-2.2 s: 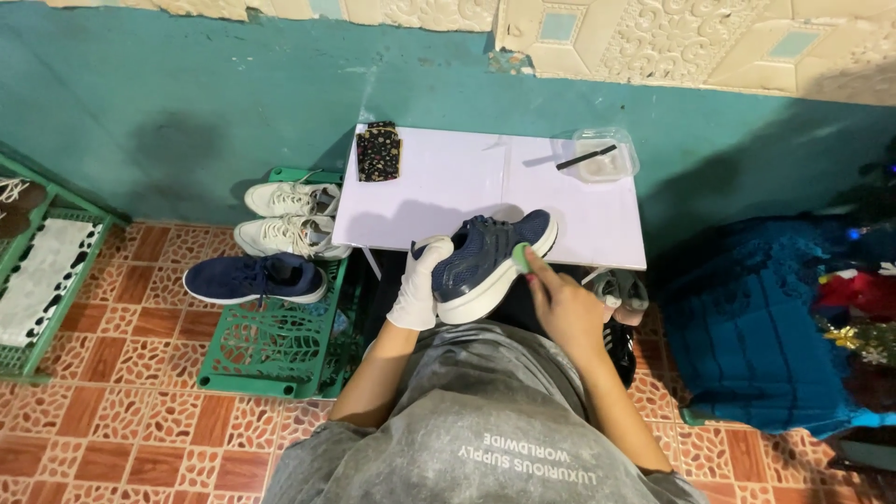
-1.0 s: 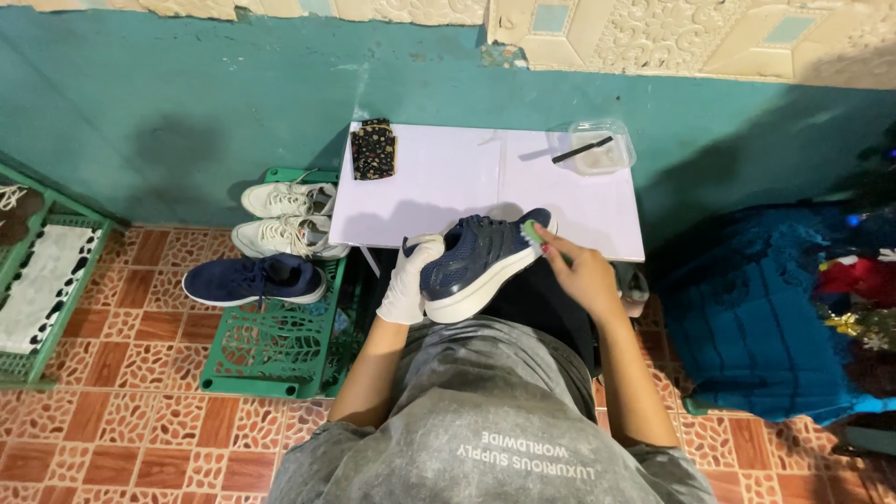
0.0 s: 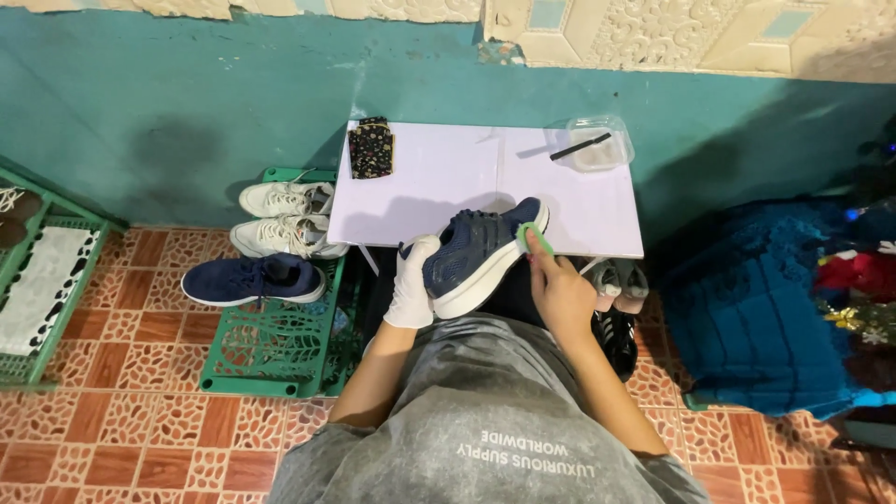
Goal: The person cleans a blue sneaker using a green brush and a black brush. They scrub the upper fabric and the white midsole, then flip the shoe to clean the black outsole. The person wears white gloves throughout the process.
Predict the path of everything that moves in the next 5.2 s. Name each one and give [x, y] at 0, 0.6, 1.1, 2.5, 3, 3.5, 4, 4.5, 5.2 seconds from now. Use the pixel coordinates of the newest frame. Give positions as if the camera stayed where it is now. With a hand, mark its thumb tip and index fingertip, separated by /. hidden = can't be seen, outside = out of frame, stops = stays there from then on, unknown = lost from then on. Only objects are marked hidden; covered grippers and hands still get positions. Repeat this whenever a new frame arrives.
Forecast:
navy blue sneaker: [482, 255] [484, 252] [481, 252] [501, 237] [479, 258] [482, 277] [495, 261] [488, 254] [461, 231]
green brush: [533, 242] [521, 243] [554, 203] [484, 224] [535, 225] [531, 257] [542, 235] [527, 226] [562, 187]
left hand: [436, 240]/[432, 235] [438, 241]/[437, 237] [431, 236]/[430, 232] [422, 228]/[448, 234] [427, 247]/[435, 246] [452, 260]/[451, 250] [496, 284]/[486, 262] [476, 256]/[465, 231] [416, 211]/[421, 218]
right hand: [532, 263]/[522, 236] [527, 265]/[521, 254] [560, 205]/[553, 198] [491, 244]/[479, 216] [543, 248]/[533, 219] [543, 279]/[532, 255] [538, 273]/[537, 232] [541, 249]/[537, 221] [595, 150]/[607, 142]

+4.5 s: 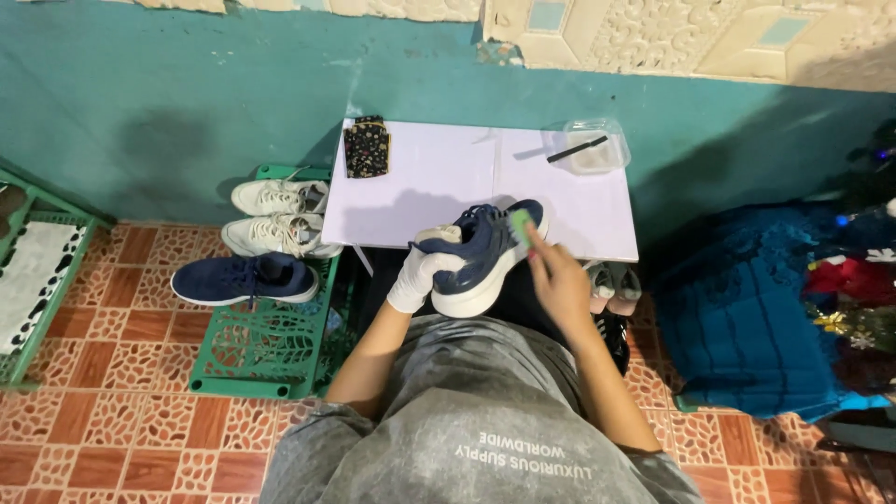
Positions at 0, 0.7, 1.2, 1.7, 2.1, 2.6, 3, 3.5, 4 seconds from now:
navy blue sneaker: [483, 258] [457, 235] stops
green brush: [524, 231] [559, 193] [586, 164] stops
thin black brush: [577, 148] [577, 148] [582, 147] [612, 157] [607, 159] [591, 160] [591, 161] [628, 130] [622, 156]
left hand: [471, 260]/[460, 235] [412, 214]/[417, 221] [410, 216]/[416, 225] [412, 218]/[413, 229] [412, 219]/[413, 232] [412, 221]/[413, 230] [412, 221]/[412, 231] [413, 222]/[413, 233] [405, 218]/[411, 227]
right hand: [537, 254]/[533, 226] [589, 155]/[602, 148] [550, 151]/[554, 162] [620, 171]/[625, 158] [618, 173]/[614, 159] [606, 174]/[606, 164] [604, 170]/[598, 161] [630, 164]/[635, 145] [619, 189]/[623, 171]

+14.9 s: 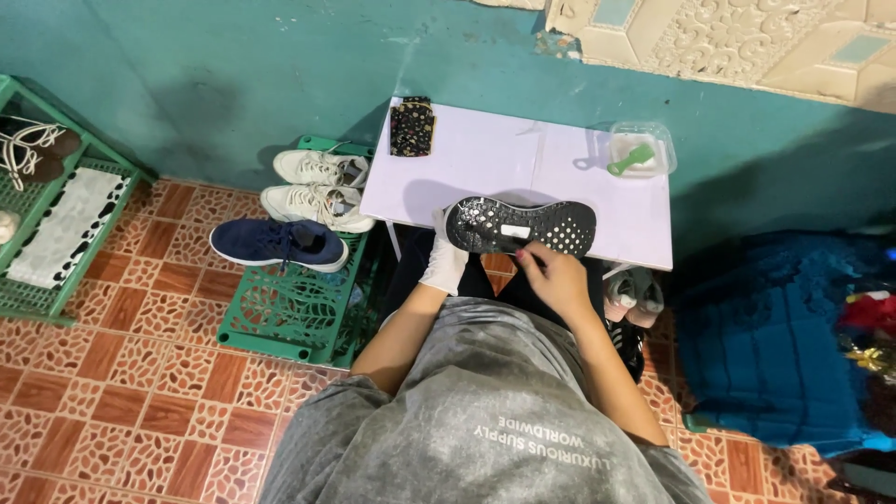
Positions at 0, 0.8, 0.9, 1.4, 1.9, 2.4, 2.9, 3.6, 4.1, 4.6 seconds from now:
thin black brush: [504, 244] [512, 253] [512, 253] [498, 266] [515, 250] [511, 222] [509, 232] [525, 222] [510, 237] [514, 226]
left hand: [433, 207]/[458, 199] [434, 203]/[459, 196] [434, 203]/[458, 195] [436, 197]/[462, 194] [436, 203]/[460, 195] [441, 202]/[464, 197] [445, 200]/[466, 198] [443, 190]/[465, 192] [476, 210]/[466, 207] [474, 200]/[462, 206]
right hand: [523, 258]/[523, 257] [532, 261]/[533, 257] [529, 265]/[529, 261] [529, 272]/[526, 268] [540, 260]/[538, 258] [531, 237]/[534, 234] [531, 240]/[531, 237] [538, 239]/[541, 235] [526, 247]/[529, 241] [533, 237]/[532, 233]

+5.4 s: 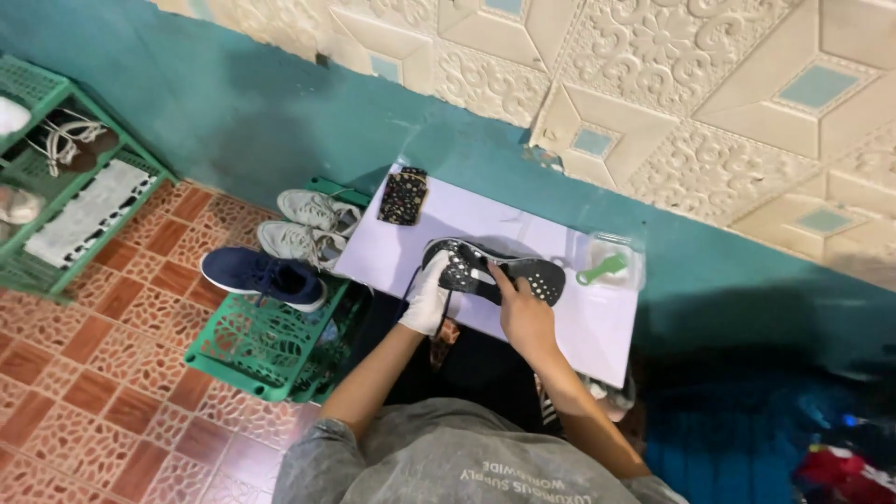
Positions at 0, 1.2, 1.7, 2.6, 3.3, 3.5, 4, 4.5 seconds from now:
thin black brush: [486, 263] [479, 262] [628, 268] [639, 283] [534, 282] [486, 291] [507, 305] [516, 310]
left hand: [443, 250]/[441, 252] [455, 252]/[463, 247] [465, 240]/[450, 248] [465, 254]/[465, 250] [465, 266]/[460, 264] [462, 266]/[456, 259] [460, 265]/[452, 257] [457, 267]/[446, 258]
right hand: [508, 298]/[488, 269] [491, 294]/[492, 266] [624, 295]/[626, 271] [639, 310]/[639, 287] [539, 318]/[544, 294] [496, 325]/[491, 296] [508, 336]/[508, 308] [515, 343]/[518, 314]

